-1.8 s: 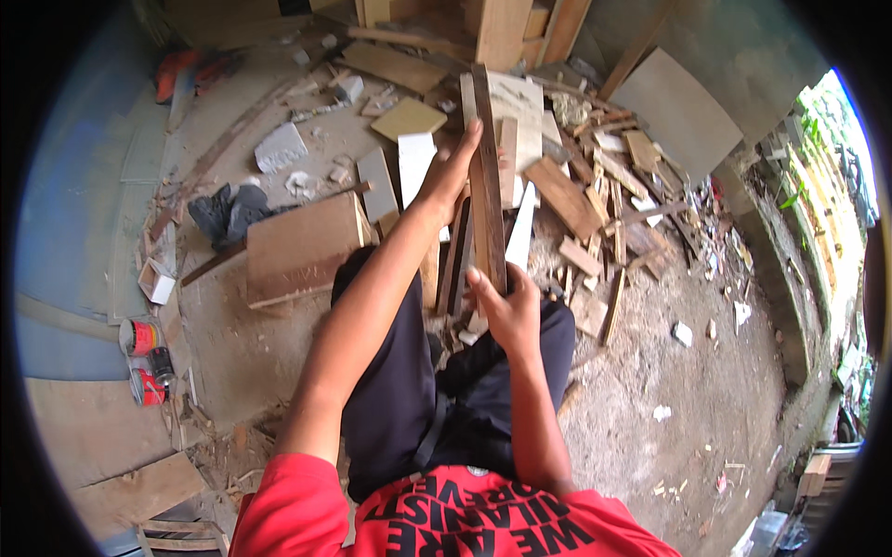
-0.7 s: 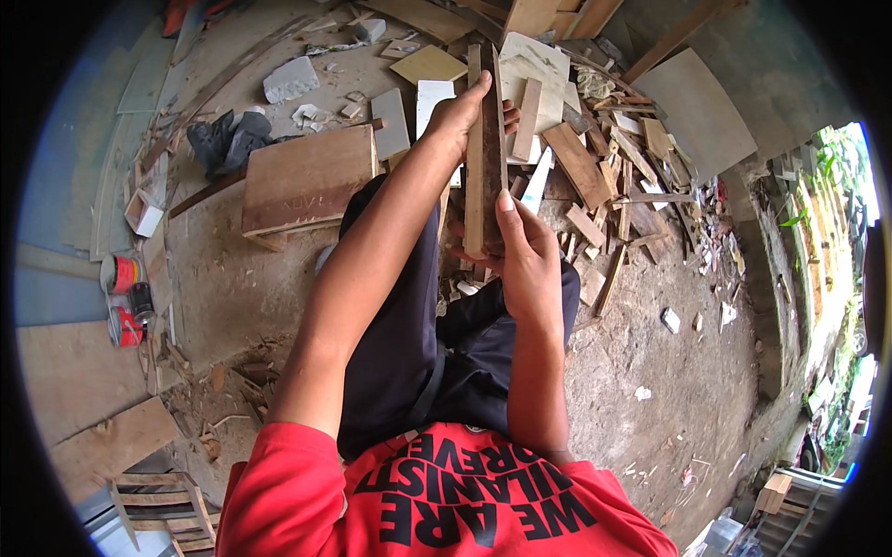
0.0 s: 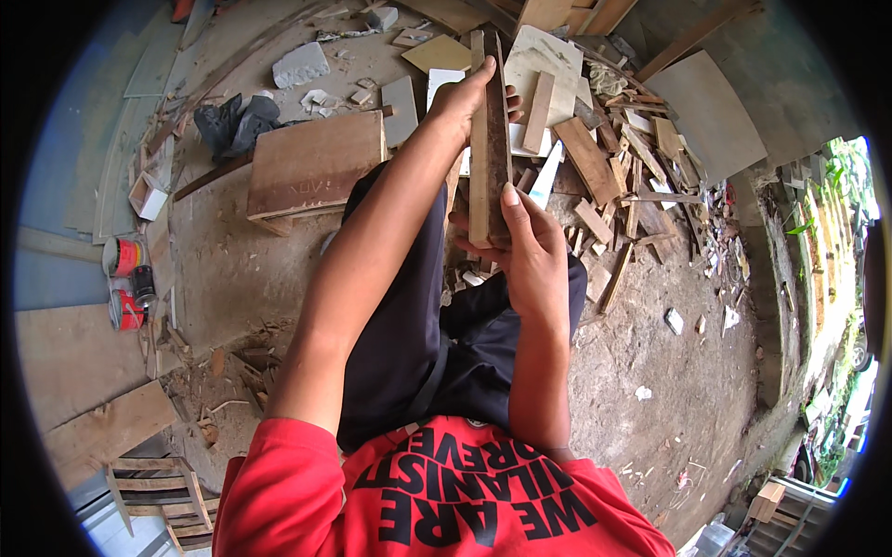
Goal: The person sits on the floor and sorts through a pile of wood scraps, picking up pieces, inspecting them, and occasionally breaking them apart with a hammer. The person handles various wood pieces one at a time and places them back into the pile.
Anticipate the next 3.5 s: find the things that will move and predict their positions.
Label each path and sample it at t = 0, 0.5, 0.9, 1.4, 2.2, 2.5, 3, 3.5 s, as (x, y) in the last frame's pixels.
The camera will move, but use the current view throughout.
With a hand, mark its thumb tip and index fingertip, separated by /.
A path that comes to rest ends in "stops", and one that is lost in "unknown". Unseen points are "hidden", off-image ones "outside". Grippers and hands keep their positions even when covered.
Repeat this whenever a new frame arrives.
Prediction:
pale wood strip: (479, 142) (471, 124) (467, 127) (472, 135) (464, 134) (470, 115) (467, 133) (467, 141)
short dark wood strip: (498, 139) (509, 118) (490, 117) (489, 125) (482, 128) (487, 116) (485, 130) (484, 134)
left hand: (492, 56)/(505, 79) (450, 53)/(468, 60) (462, 45)/(464, 55) (466, 57)/(477, 68) (483, 50)/(486, 61) (493, 50)/(494, 64) (510, 65)/(498, 79) (506, 62)/(499, 76)
right hand: (513, 189)/(480, 191) (523, 195)/(508, 185) (500, 206)/(498, 191) (499, 202)/(488, 191) (494, 201)/(475, 185) (475, 203)/(477, 192) (496, 203)/(468, 202) (489, 208)/(467, 204)

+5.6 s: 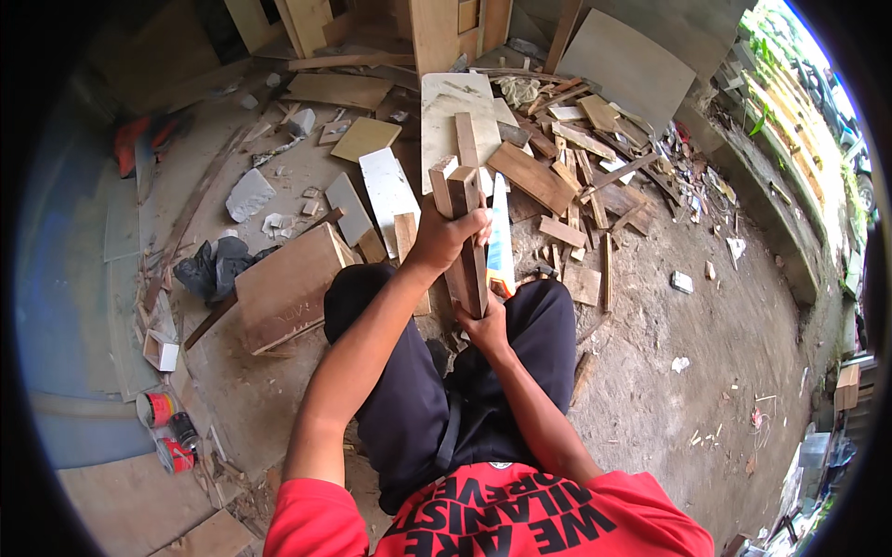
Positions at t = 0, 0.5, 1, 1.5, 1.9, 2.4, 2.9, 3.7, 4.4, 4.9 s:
pale wood strip: (447, 230) (441, 230) (441, 233) (423, 253) (359, 291) (431, 235) (562, 205) stops
short dark wood strip: (471, 240) (461, 242) (459, 238) (438, 255) (489, 243) (518, 229) (476, 234) (336, 319) (263, 284) (242, 282)
light tan plank: (406, 237) (406, 237) (406, 237) (406, 237) (406, 237) (406, 237) (406, 237) (406, 237) (386, 249) (384, 264)
left hand: (488, 214)/(482, 204) (466, 225)/(468, 216) (468, 190)/(471, 191) (448, 217)/(458, 244) (372, 242)/(380, 265) (411, 179)/(435, 188) (428, 259)/(436, 268) (339, 295)/(347, 298) (246, 232)/(268, 239) (212, 231)/(238, 237)
right hand: (457, 304)/(465, 292) (454, 308)/(461, 295) (449, 322)/(451, 312) (441, 315)/(435, 326) (478, 273)/(479, 280) (498, 259)/(499, 265) (479, 269)/(483, 274) (449, 297)/(459, 267) (392, 233)/(407, 233) (394, 242)/(409, 218)

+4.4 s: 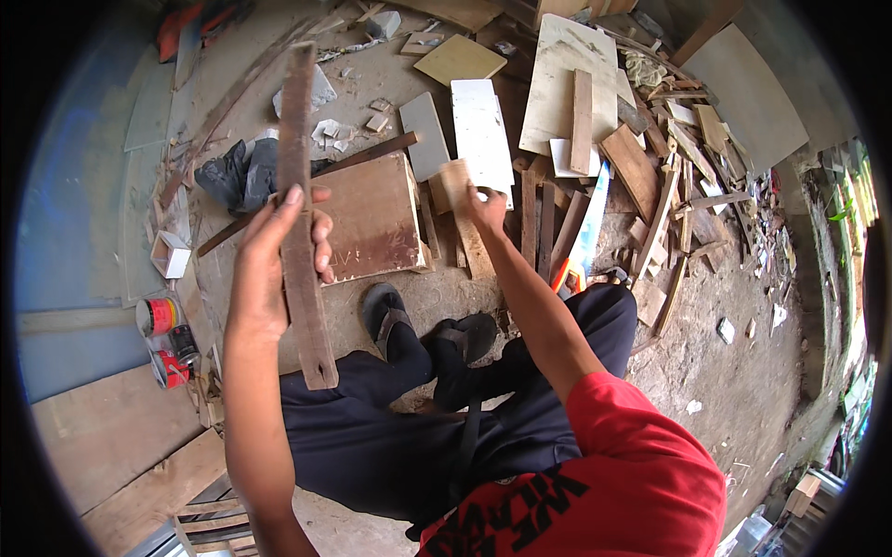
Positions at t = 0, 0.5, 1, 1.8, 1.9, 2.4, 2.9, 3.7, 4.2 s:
short dark wood strip: (298, 223) (274, 217) (343, 243) (297, 190) (320, 157) (467, 119) (514, 170) (502, 169) (502, 169)
light tan plank: (468, 219) (449, 219) stops
long reddish-brown stick: (334, 166) (334, 166) (289, 195) (344, 152) (413, 147) (417, 149) stops
left hand: (294, 187)/(325, 194) (237, 177)/(278, 183) (226, 202)/(273, 192) (250, 159)/(277, 165) (301, 124)/(327, 134) (505, 155)/(513, 160) (416, 194)/(407, 175) (647, 301)/(634, 260) (636, 255)/(625, 230)
right hand: (466, 186)/(480, 189) (464, 197)/(489, 174) (408, 146)/(403, 126) (436, 124)/(444, 110) (486, 119)/(496, 107) (528, 262)/(502, 252) (534, 180)/(556, 183) (795, 266)/(790, 247) (666, 275)/(666, 278)

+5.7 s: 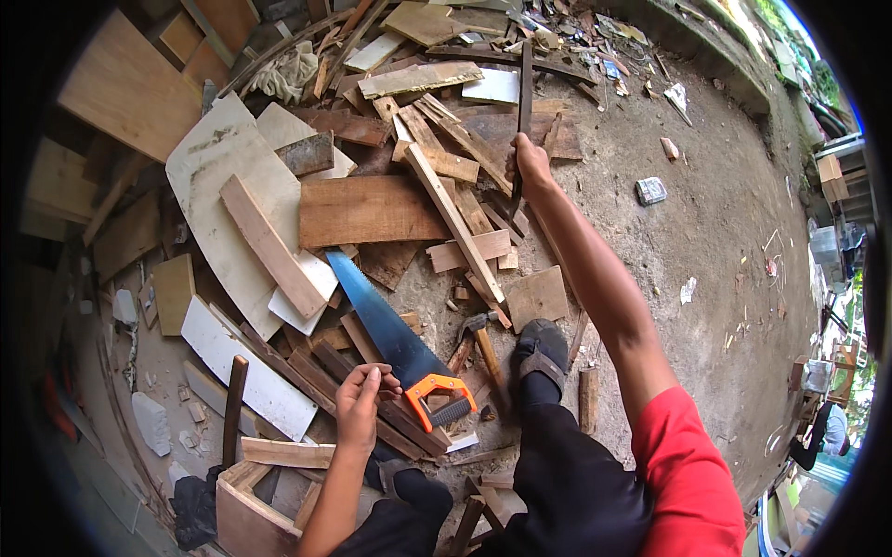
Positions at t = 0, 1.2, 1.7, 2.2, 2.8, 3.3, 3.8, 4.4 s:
dark batten with splintered end: (524, 123) (544, 120) (520, 192) (477, 176) (361, 213) (301, 379) (351, 417) (331, 431)
long dark brown batten: (516, 60) (521, 10) (344, 266) (355, 305) (257, 203) (265, 220) stops
left hand: (373, 369)/(387, 370) (395, 360)/(407, 360) (413, 389)/(423, 383) (340, 346)/(319, 324) (306, 309)/(298, 289) (323, 378)/(327, 358) (376, 430)/(369, 403) (350, 436)/(358, 404)
right hand: (511, 136)/(508, 152) (537, 193)/(548, 178) (551, 309)/(564, 279) (528, 293)/(539, 259) (487, 331)/(486, 288) (437, 419)/(415, 395) (518, 347)/(524, 347) (490, 348)/(498, 342)

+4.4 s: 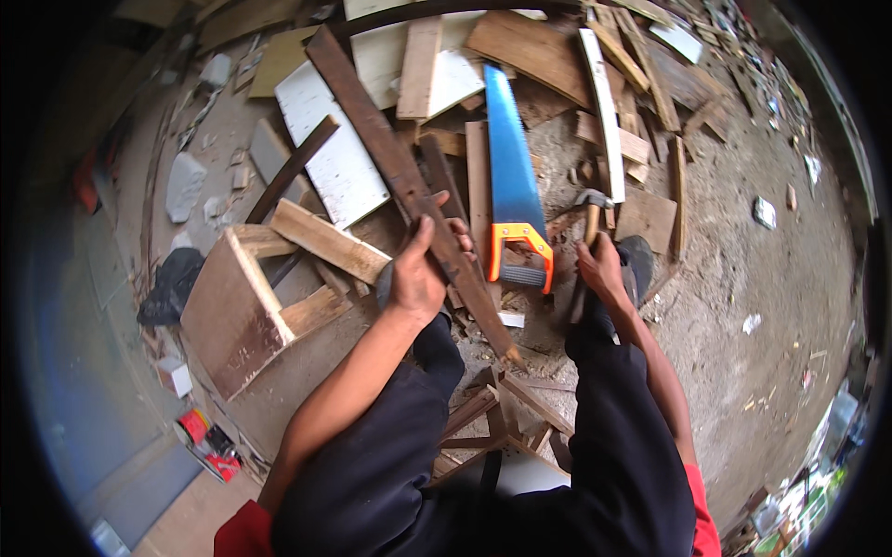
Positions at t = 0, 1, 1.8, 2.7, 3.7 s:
dark batten with splintered end: (411, 192) (340, 215) (289, 295) (284, 329) (267, 289)
claw hammer: (590, 240) (559, 249) (413, 251) (392, 271) (236, 269)
left hand: (424, 216)/(445, 197) (298, 213)/(306, 203) (249, 284)/(250, 277) (293, 299)/(282, 290) (276, 294)/(256, 285)
right hand: (578, 241)/(587, 242) (560, 273)/(566, 255) (462, 269)/(461, 218) (428, 285)/(431, 274) (256, 284)/(266, 261)

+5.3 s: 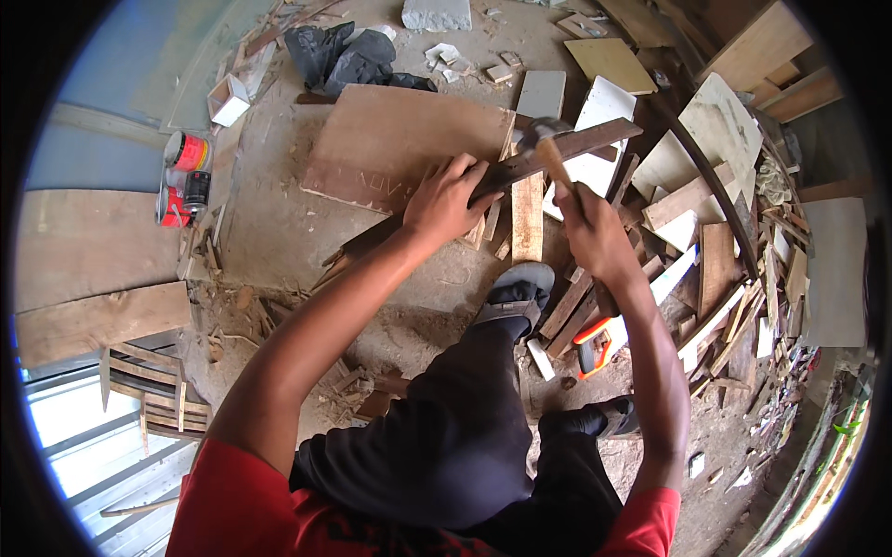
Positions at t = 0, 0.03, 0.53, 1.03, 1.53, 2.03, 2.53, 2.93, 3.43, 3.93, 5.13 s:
light tan plank: (527, 203) (527, 203) (527, 203) (527, 203) (527, 203) (527, 203) (527, 203) (533, 193) (595, 217) (588, 221) (588, 221)
dark batten with splintered end: (481, 184) (481, 185) (482, 180) (513, 176) (675, 241) (590, 256) (596, 252) (613, 252) stops
claw hammer: (559, 177) (566, 171) (555, 185) (627, 205) (627, 338) (631, 354) (610, 345) (611, 345) (613, 350) (618, 352) (670, 347)
left hand: (497, 196)/(484, 164) (496, 197)/(484, 165) (492, 190)/(482, 158) (494, 183)/(481, 155) (609, 199)/(603, 224) (566, 261)/(562, 241) (546, 235)/(558, 256) (537, 224)/(526, 203) (579, 247)/(574, 220) (504, 206)/(510, 201) (608, 301)/(611, 300)
right hand: (567, 182)/(570, 202) (566, 188)/(571, 207) (551, 209)/(565, 212) (618, 223)/(603, 239) (603, 356)/(595, 348) (609, 376)/(613, 364) (592, 371)/(603, 358) (596, 369)/(605, 357) (600, 373)/(605, 361) (603, 376)/(609, 364) (628, 342)/(630, 331)

